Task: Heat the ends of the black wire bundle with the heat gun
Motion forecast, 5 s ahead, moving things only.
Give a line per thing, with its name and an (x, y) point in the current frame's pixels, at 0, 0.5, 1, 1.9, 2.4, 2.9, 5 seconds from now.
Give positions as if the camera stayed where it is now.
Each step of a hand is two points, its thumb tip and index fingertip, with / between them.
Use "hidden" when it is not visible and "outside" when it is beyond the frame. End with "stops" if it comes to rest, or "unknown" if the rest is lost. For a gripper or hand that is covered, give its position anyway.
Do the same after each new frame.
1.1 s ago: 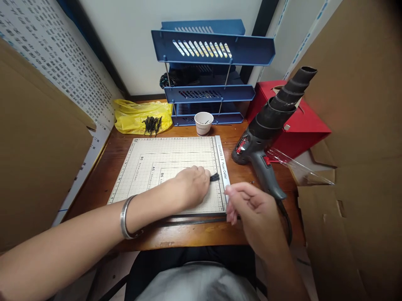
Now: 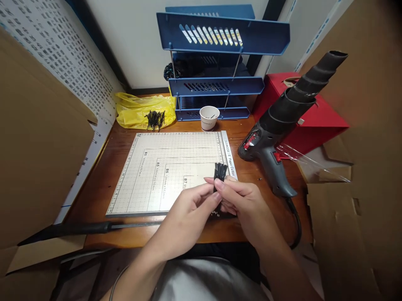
black wire bundle: (219, 183) (219, 196) (215, 195) (215, 196) (217, 192) (207, 180) (215, 178)
left hand: (227, 192)/(238, 201) (227, 201)/(241, 204) (226, 205)/(235, 201) (222, 206)/(233, 203) (214, 200)/(222, 189) (197, 184)/(206, 175) (231, 198)/(216, 166)
right hand: (214, 179)/(208, 201) (217, 192)/(204, 202) (211, 197)/(222, 218) (209, 197)/(213, 217) (210, 191)/(212, 212) (275, 167)/(281, 159) (276, 150)/(268, 154)

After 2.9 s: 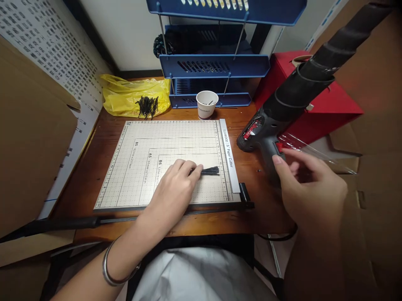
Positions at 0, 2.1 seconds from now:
black wire bundle: (203, 171) (212, 169)
left hand: (192, 176)/(202, 166) (228, 191)/(213, 157)
right hand: (278, 158)/(284, 149) (278, 140)/(269, 144)

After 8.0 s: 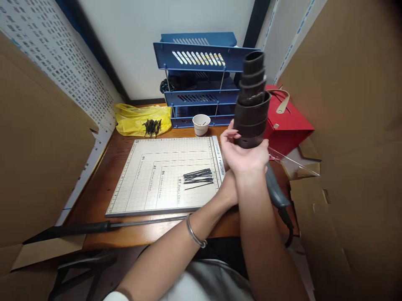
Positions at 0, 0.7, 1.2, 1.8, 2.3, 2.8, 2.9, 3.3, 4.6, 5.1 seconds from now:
black wire bundle: (199, 178) (199, 177) (204, 181) (201, 183) (204, 188) (206, 188) (207, 189) (205, 189) (205, 188) (202, 184)
black heat gun: (252, 130) (259, 128) (262, 129) stops
right hand: (267, 138)/(247, 124) (260, 138)/(248, 124) (264, 140)/(241, 136) (209, 187)/(211, 198) (211, 187)/(211, 188) (216, 187)/(213, 189) (215, 187)/(214, 190) (211, 186)/(214, 191) (214, 188)/(212, 191) (205, 195)/(203, 198)

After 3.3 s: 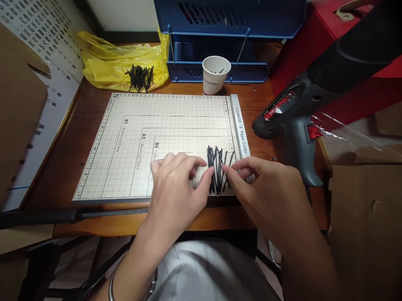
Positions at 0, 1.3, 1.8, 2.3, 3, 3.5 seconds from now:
left hand: (209, 169)/(206, 169) (213, 167)/(205, 169) (214, 170)/(218, 179) (211, 166)/(217, 181) (208, 167)/(205, 166) (208, 166)/(205, 165)
right hand: (226, 168)/(229, 174) (231, 171)/(227, 173) (222, 182)/(217, 187) (220, 185)/(216, 191) (224, 172)/(227, 177) (222, 169)/(225, 177)

